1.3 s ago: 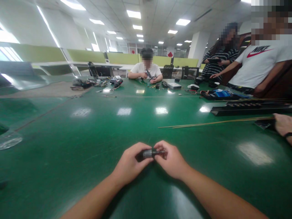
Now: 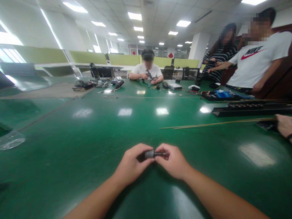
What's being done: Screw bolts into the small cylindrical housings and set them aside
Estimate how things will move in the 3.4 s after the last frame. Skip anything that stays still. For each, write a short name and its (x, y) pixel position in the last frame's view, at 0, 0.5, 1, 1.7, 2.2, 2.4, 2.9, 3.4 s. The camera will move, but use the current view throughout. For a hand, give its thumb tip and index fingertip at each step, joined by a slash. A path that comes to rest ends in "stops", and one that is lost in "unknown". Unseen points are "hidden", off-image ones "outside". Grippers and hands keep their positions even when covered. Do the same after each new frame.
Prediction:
small gray cylindrical housing with bolt shaft: (150, 155) (150, 154) (149, 153) (149, 153) (148, 152) (148, 152) (147, 151) (145, 148)
left hand: (154, 158)/(153, 152) (154, 158)/(153, 152) (153, 158)/(152, 151) (152, 157)/(152, 150) (152, 157)/(151, 150) (151, 157)/(151, 149) (150, 155)/(150, 147) (148, 153)/(148, 145)
right hand: (157, 158)/(155, 156) (157, 158)/(156, 156) (157, 158)/(155, 156) (157, 157)/(156, 155) (156, 156)/(156, 155) (156, 156)/(156, 154) (156, 154)/(156, 154) (158, 149)/(158, 152)

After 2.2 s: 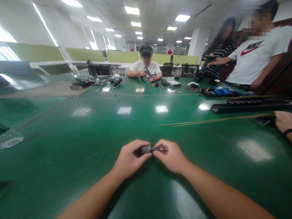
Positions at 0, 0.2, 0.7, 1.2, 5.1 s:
left hand: (150, 153)/(150, 146) (150, 153)/(149, 146) (148, 152)/(148, 144) (146, 150)/(146, 142) unknown
right hand: (154, 153)/(154, 151) (154, 152)/(154, 151) (155, 150)/(155, 150) (156, 146)/(157, 149) (144, 170)/(147, 166)

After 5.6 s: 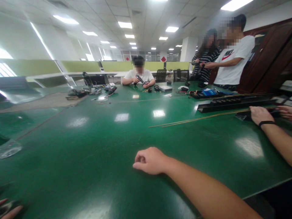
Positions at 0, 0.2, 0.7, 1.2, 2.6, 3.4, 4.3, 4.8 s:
small gray cylindrical housing with bolt shaft: (84, 169) (102, 159) (133, 143) (138, 149) (138, 148) stops
right hand: (133, 168)/(136, 165) (133, 168)/(136, 165) (143, 154)/(143, 152) (146, 155)/(145, 154) (145, 155)/(144, 153) (146, 152)/(143, 146) (144, 150)/(142, 146) (143, 150)/(144, 148)

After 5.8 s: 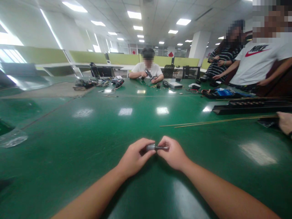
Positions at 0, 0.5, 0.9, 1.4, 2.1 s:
left hand: (153, 151)/(155, 144) (153, 151)/(155, 144) (152, 150)/(154, 143) (151, 147)/(151, 141) (149, 148)/(150, 141)

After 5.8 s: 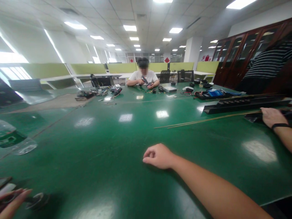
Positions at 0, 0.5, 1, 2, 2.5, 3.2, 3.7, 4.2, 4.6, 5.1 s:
small gray cylindrical housing with bolt shaft: (37, 200) hidden hidden (142, 150) stops
right hand: (144, 161)/(145, 160) (144, 161)/(145, 160) (145, 161)/(144, 156) (149, 161)/(149, 157) (149, 159)/(147, 155) (151, 153)/(149, 145) (149, 153)/(147, 149) stops

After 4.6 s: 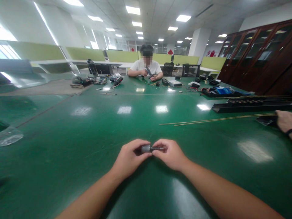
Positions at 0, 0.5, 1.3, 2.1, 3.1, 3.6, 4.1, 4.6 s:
small gray cylindrical housing with bolt shaft: (147, 148) (146, 148) (146, 148) (145, 146) (144, 145) (143, 143) (140, 142) (134, 137)
left hand: (151, 152)/(150, 146) (151, 152)/(150, 145) (150, 152)/(149, 144) (149, 151)/(148, 142) (149, 149)/(146, 140) (148, 147)/(145, 139) (146, 145)/(142, 138) (141, 139)/(134, 135)
right hand: (153, 152)/(152, 150) (153, 151)/(153, 149) (153, 151)/(152, 150) (153, 150)/(153, 149) (154, 147)/(154, 148) stops

